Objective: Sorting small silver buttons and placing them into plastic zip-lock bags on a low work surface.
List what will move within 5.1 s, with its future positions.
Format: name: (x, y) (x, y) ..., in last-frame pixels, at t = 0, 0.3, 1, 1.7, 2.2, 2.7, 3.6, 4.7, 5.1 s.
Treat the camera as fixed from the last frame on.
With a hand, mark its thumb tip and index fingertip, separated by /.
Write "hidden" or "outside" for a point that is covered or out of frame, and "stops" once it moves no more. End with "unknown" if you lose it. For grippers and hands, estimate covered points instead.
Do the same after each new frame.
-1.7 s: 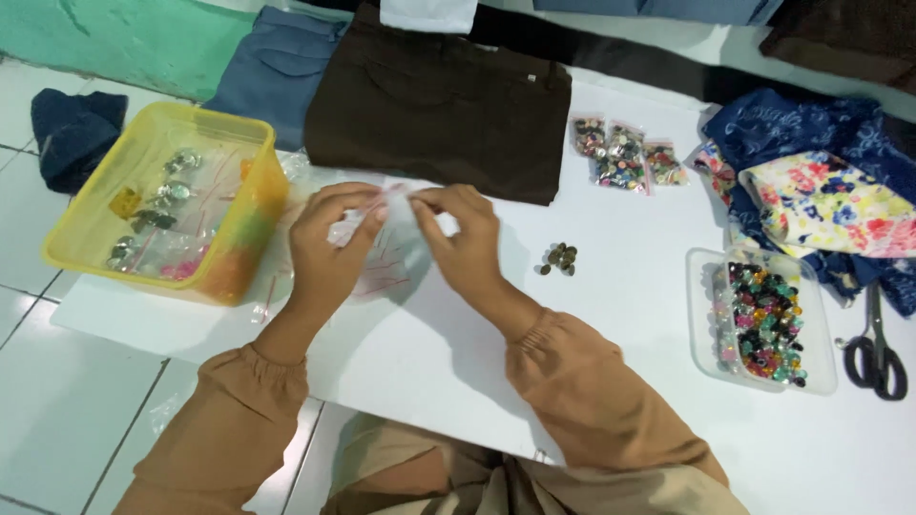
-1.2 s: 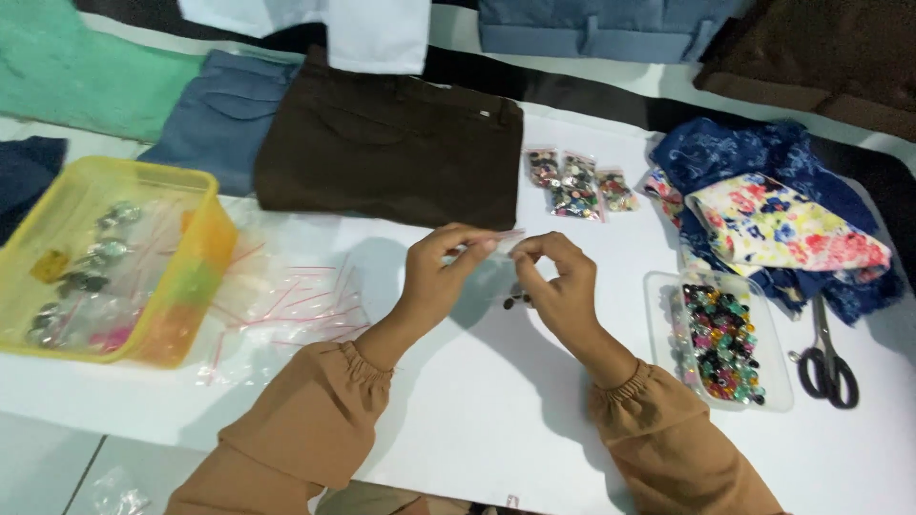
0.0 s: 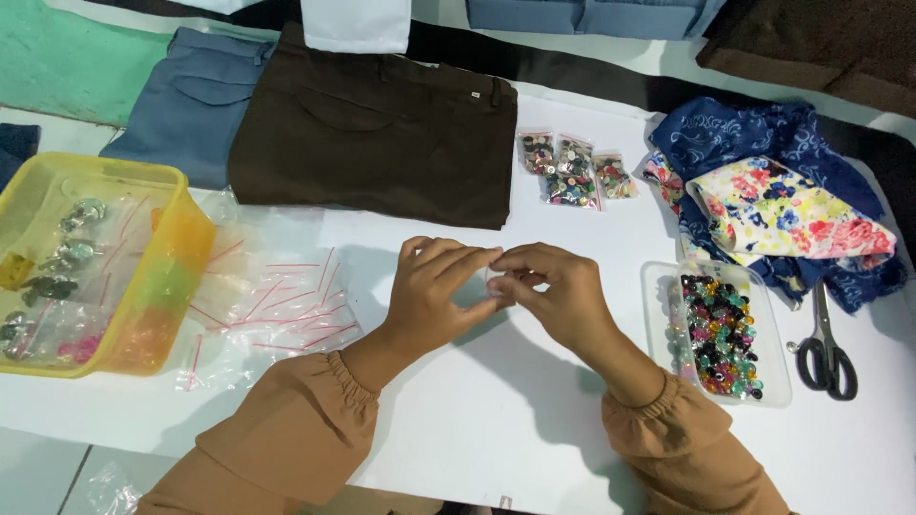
small clear zip-lock bag: (488, 280) (466, 268) (469, 268) (487, 281) (470, 264) (468, 266) (475, 276) stops
left hand: (500, 293)/(502, 252) (493, 277)/(478, 238) (497, 283)/(478, 237) (513, 302)/(502, 253) (498, 282)/(478, 232) (498, 279)/(480, 232) (505, 292)/(492, 248) stops
right hand: (494, 281)/(491, 267) (533, 292)/(523, 279) (530, 302)/(521, 298) (517, 284)/(509, 275) (528, 279)/(526, 254) (528, 296)/(529, 279) (513, 265)/(513, 245) (527, 273)/(520, 267) (503, 273)/(499, 253)

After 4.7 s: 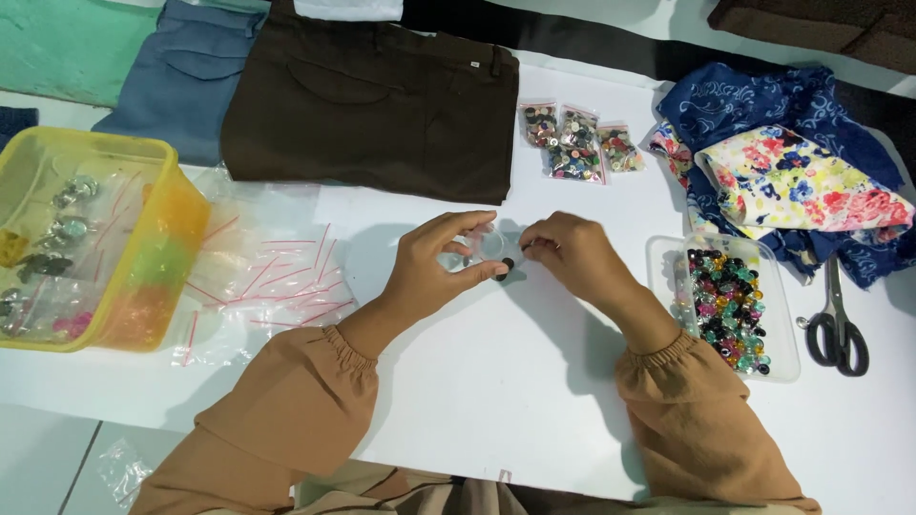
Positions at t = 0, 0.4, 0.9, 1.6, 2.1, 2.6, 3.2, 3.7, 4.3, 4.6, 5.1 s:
small clear zip-lock bag: (479, 246) (482, 250) (459, 240) (460, 235) (475, 248) (475, 253) (491, 267) (411, 234) outside (42, 209) (90, 205)
bunch of dark metallic buttons: (505, 266) (496, 254) (504, 268) (505, 272) (517, 229) (473, 269) (483, 281) (396, 262) outside (26, 202) (79, 196)
left hand: (503, 267)/(494, 214) (507, 267)/(495, 214) (490, 252)/(477, 207) (492, 243)/(478, 200) (508, 269)/(495, 219) (495, 252)/(487, 210) (487, 259)/(497, 235) (431, 258)/(429, 247) outside outside (37, 212)/(45, 218)
right hand: (530, 248)/(524, 242) (505, 246)/(501, 225) (515, 270)/(499, 255) (506, 279)/(495, 265) (511, 238)/(514, 216) (511, 263)/(496, 243) (504, 249)/(505, 223) (434, 209)/(441, 172) (56, 224)/(28, 227) (101, 197)/(93, 210) (138, 195)/(156, 204)

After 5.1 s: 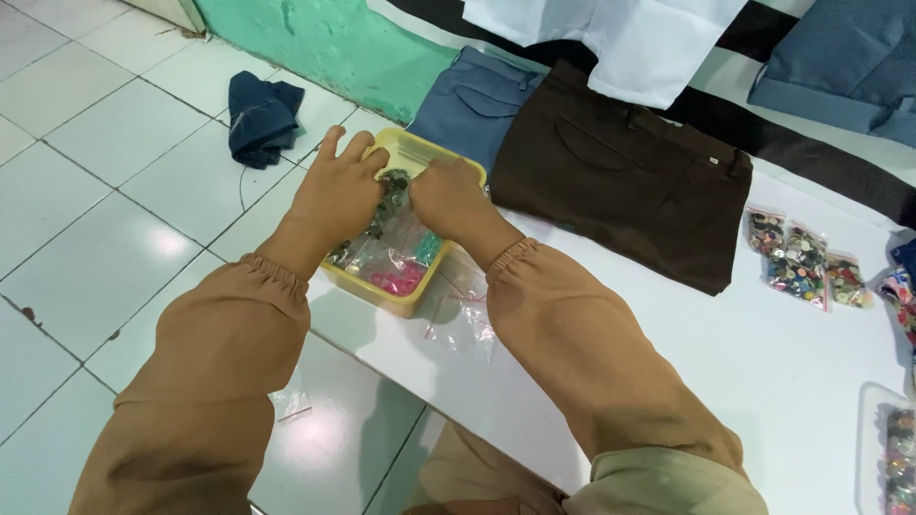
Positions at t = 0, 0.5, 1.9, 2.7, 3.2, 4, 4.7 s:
small clear zip-lock bag: (396, 193) (424, 201) hidden hidden hidden hidden hidden
left hand: (369, 189)/(369, 195) (401, 189)/(411, 188) outside (900, 473)/outside outside outside outside
right hand: (426, 196)/(431, 205) (510, 237)/(494, 227) outside outside outside outside outside

